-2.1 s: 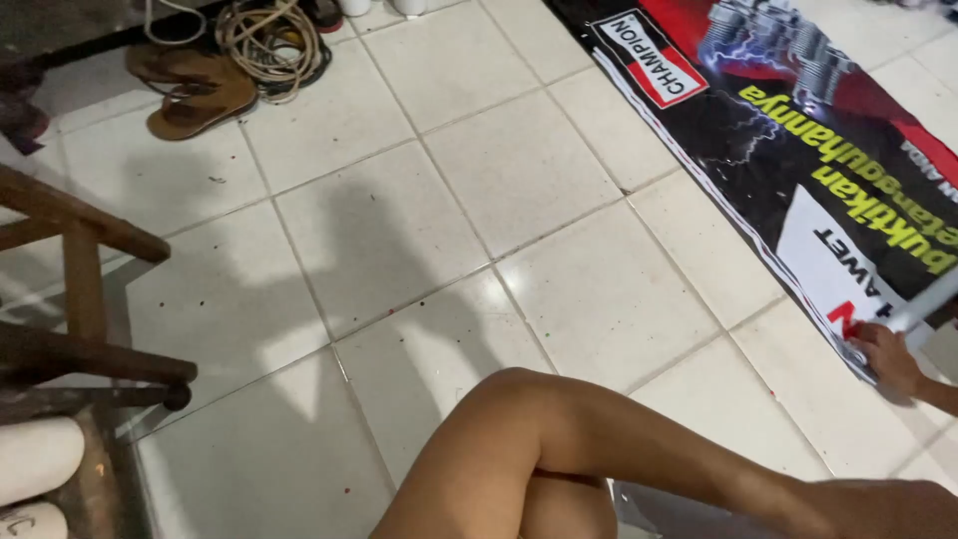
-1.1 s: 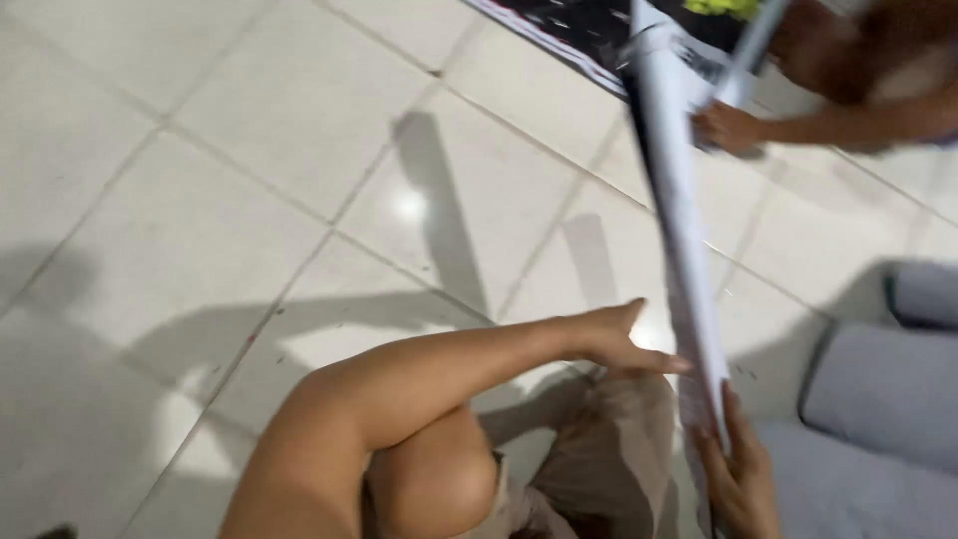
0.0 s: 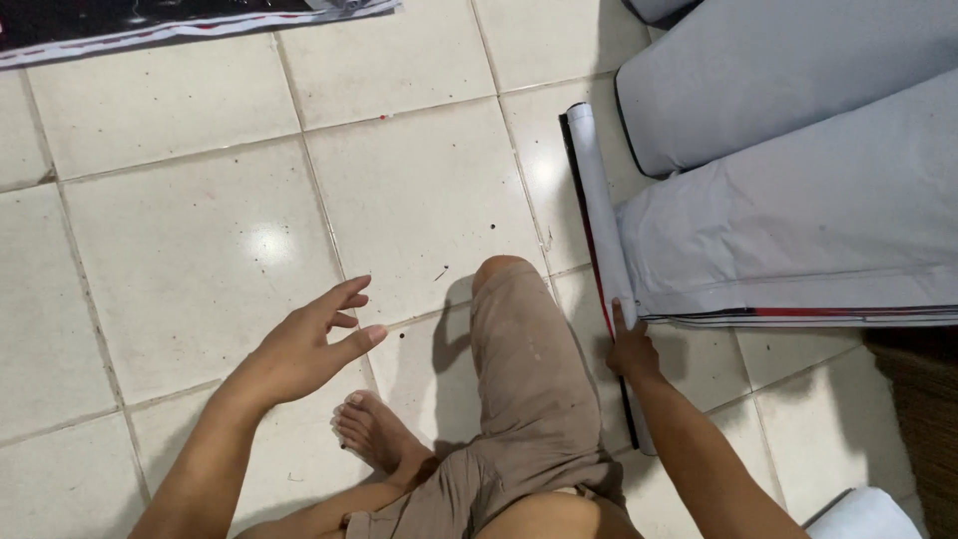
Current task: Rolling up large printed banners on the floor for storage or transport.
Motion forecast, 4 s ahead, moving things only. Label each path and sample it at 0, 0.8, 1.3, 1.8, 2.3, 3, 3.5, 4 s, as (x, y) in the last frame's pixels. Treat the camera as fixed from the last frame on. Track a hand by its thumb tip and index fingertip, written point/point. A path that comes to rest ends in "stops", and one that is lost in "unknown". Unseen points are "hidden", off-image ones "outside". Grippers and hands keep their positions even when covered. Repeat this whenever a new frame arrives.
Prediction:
rolled white banner: (608, 255) (620, 231) stops
left hand: (377, 335)/(358, 281) (293, 470)/(290, 459) (314, 423)/(289, 380) (317, 420)/(318, 412) (285, 420)/(291, 415) (317, 399)/(313, 403) (216, 291)/(186, 271) (181, 218)/(148, 205)
right hand: (616, 347)/(617, 302) (493, 311)/(503, 284) (410, 326)/(420, 293) (416, 308)/(424, 281) (426, 303)/(434, 277) (413, 300)/(422, 274) (379, 199)/(387, 195) (328, 78)/(340, 85)

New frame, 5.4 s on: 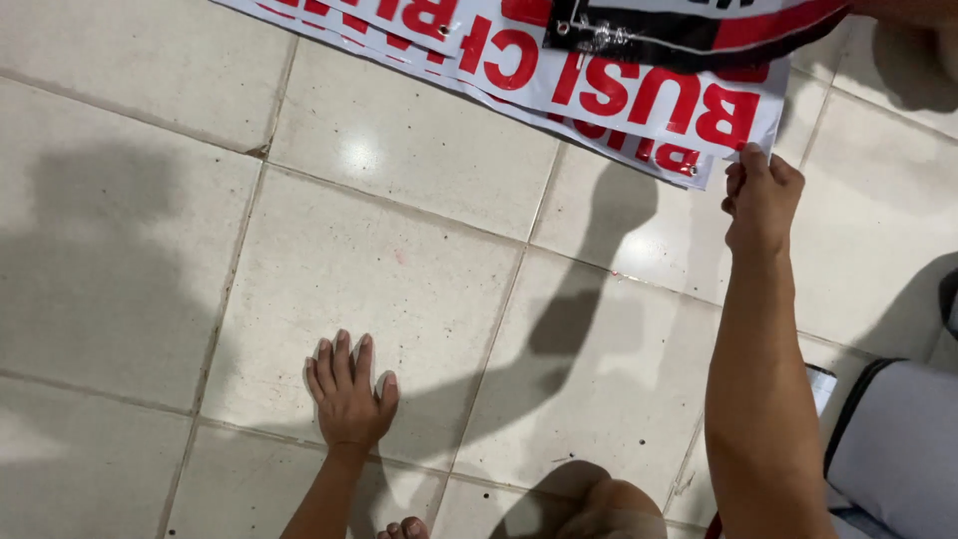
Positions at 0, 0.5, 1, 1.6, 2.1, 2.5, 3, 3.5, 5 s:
black, red and white Busi Champion banner: (644, 67) (496, 325) outside outside outside (255, 462) (246, 473) outside outside
black, red and white Busi Champion banner: hidden hidden outside outside (438, 466) (697, 213) (547, 254) stops
left hand: (388, 373)/(365, 338) (371, 482)/(339, 434) outside outside outside outside outside outside outside
right hand: (746, 148)/(738, 170) (669, 536)/outside outside (380, 465)/(380, 463) (542, 376)/(545, 387) (794, 226)/(796, 222) (513, 466)/(546, 426) outside outside/(607, 536)

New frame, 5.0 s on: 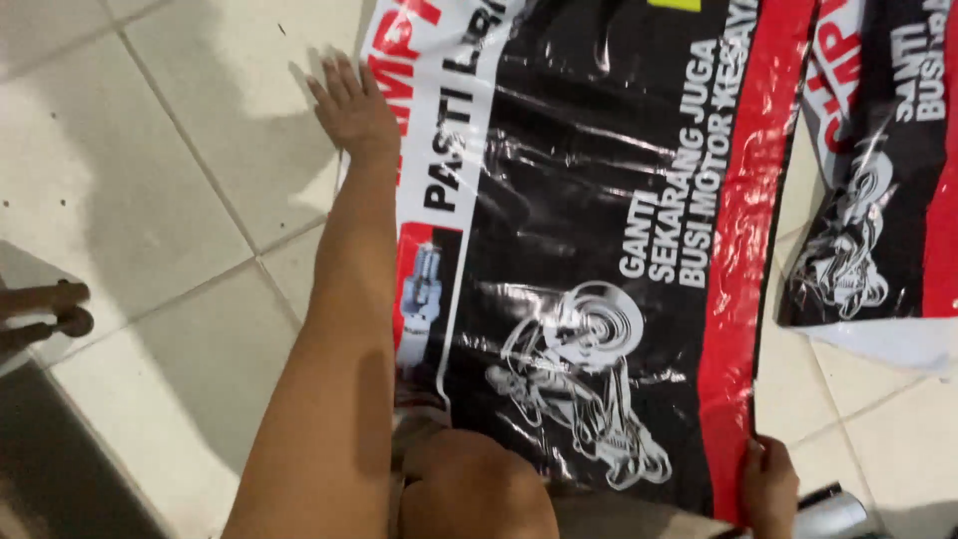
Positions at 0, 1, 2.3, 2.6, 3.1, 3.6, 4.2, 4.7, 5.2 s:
black, red and white Busi Champion banner: (576, 225) (553, 227) (540, 184) (534, 192) (549, 190) (532, 199) (532, 196) (532, 197) (531, 209)
left hand: (381, 107)/(377, 53) (337, 360)/(317, 353) (327, 259)/(314, 263) (310, 285)/(300, 284) (313, 283)/(306, 285) (306, 289)/(297, 286) (490, 314)/(487, 274) (390, 295)/(365, 259) (510, 329)/(508, 331)
right hand: (752, 435)/(753, 431) (734, 464)/(723, 468) (730, 352)/(732, 355) (723, 355)/(722, 356) (720, 354)/(722, 356) (713, 356)/(716, 358) (614, 330)/(636, 306) (616, 329)/(652, 300) (565, 354)/(575, 343)

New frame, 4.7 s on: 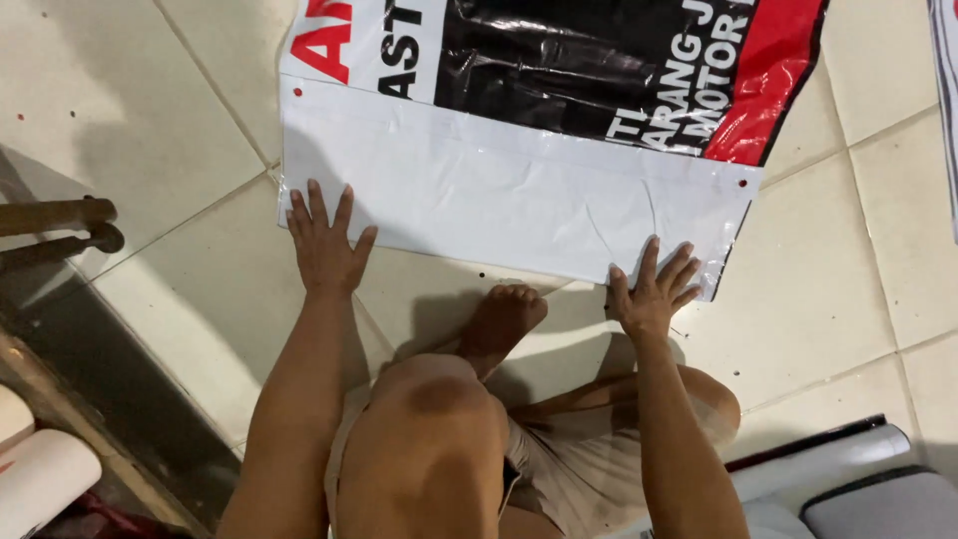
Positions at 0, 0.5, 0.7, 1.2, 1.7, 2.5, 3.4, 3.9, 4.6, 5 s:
black, red and white Busi Champion banner: (524, 120) (525, 133) (526, 135) (535, 136) (538, 139) (518, 139) (524, 138) (521, 139) (517, 142) (514, 151)
left hand: (374, 228)/(347, 191) (496, 265)/(494, 267) (466, 257)/(464, 270) (335, 247)/(332, 240) (302, 223)/(312, 224) (320, 259)/(344, 226) (380, 267)/(400, 229) (401, 256)/(411, 239) (334, 232)/(323, 227) (313, 227)/(305, 231)
right hand: (609, 267)/(653, 236) (556, 290)/(567, 279) (583, 296)/(587, 285) (683, 307)/(679, 301) (705, 294)/(698, 285) (674, 342)/(662, 282) (628, 325)/(616, 276) (601, 285)/(601, 269) (605, 264)/(629, 274) (635, 284)/(665, 290)

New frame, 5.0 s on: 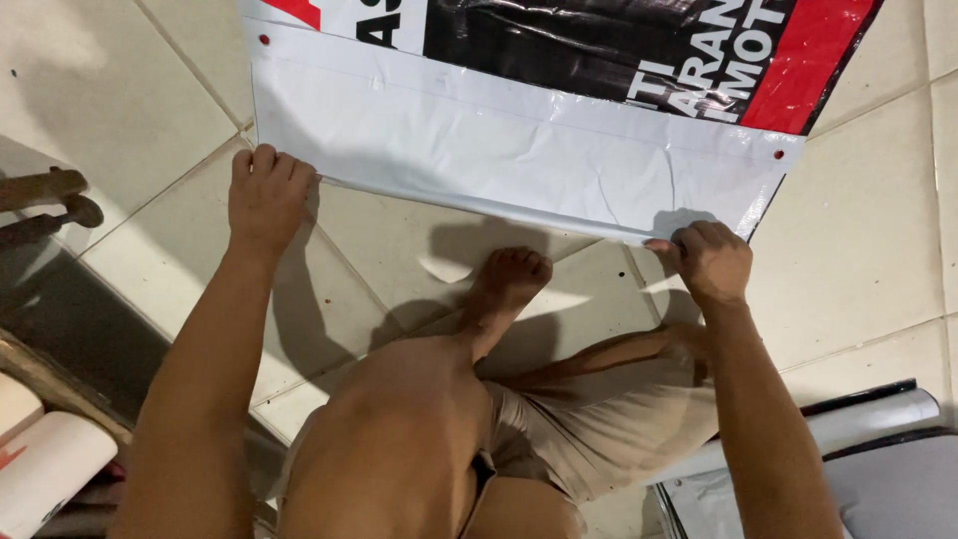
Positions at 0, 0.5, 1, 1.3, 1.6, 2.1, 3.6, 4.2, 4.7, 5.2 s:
left hand: (304, 175)/(296, 180) (290, 175)/(292, 174) (294, 187)/(299, 182) (299, 187)/(302, 180) (287, 175)/(291, 172) (310, 207)/(336, 179) (320, 173)/(307, 177) (286, 169)/(288, 167) (288, 151)/(271, 171) (269, 167)/(288, 163)
right hand: (650, 240)/(683, 247) (695, 247)/(694, 241) (688, 263)/(689, 248) (708, 261)/(703, 249) (711, 259)/(705, 256) (675, 303)/(670, 251) (636, 221)/(660, 233) (635, 224)/(675, 236) (704, 250)/(698, 242) (712, 254)/(712, 240)

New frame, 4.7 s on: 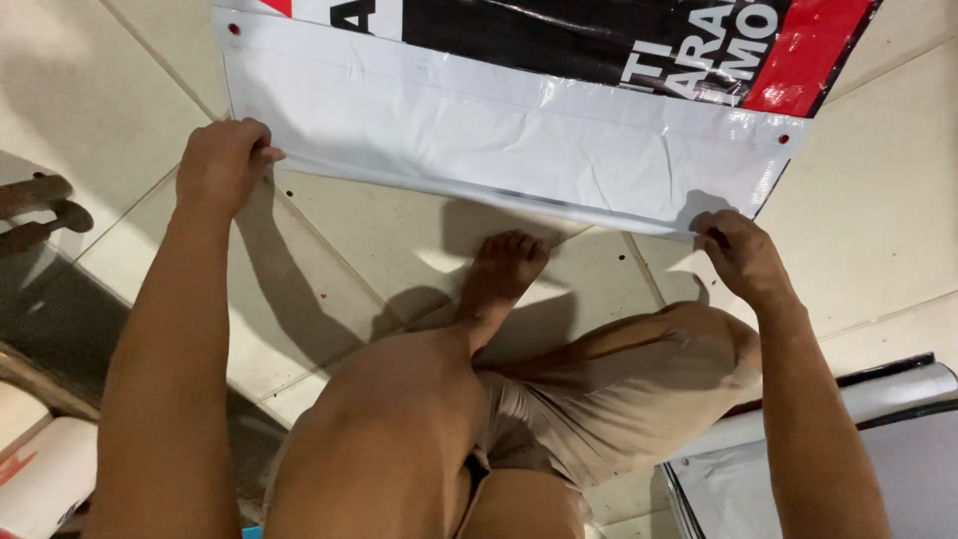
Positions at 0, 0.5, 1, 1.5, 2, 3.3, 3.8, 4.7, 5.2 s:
black, red and white Busi Champion banner: (512, 78) (519, 74) (523, 75) (528, 70) (522, 68) (538, 44) (536, 33) (543, 12) (532, 17)
left hand: (272, 146)/(255, 167) (252, 163)/(272, 159) (266, 145)/(279, 138) (262, 135)/(268, 138) (265, 124)/(264, 119) (273, 105)/(261, 104) (255, 113)/(272, 92) (276, 88)/(283, 84) (276, 76)/(278, 77)
right hand: (703, 239)/(697, 231) (711, 243)/(712, 229) (738, 224)/(725, 216) (737, 217)/(737, 222) (755, 211)/(757, 202) (782, 200)/(773, 180) (774, 200)/(766, 191) (790, 183)/(781, 168) (771, 183)/(772, 178)

